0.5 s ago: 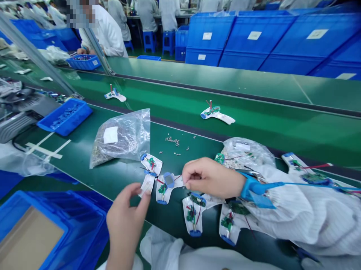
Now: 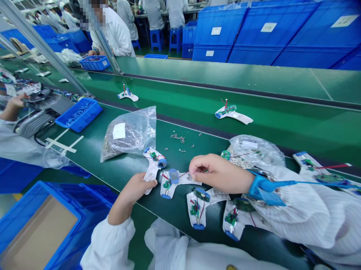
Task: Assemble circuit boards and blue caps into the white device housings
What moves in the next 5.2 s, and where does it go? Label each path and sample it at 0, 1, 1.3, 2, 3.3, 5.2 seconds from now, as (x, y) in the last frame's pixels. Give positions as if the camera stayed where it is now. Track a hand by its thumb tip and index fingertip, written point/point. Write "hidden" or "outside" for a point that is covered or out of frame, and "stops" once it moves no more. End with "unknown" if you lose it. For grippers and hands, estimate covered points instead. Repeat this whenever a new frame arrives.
white device housing with circuit board and blue caps: (153, 163) (188, 152) (190, 150) (192, 151) (197, 154) outside
left hand: (157, 180)/(154, 184) (198, 186)/(198, 163) (201, 184)/(200, 164) (203, 184)/(200, 158) (211, 185)/(210, 167) (315, 189)/(289, 183)
right hand: (195, 176)/(196, 182) (205, 169)/(205, 179) (220, 144)/(221, 154) (211, 166)/(209, 175) (211, 174)/(208, 173) outside

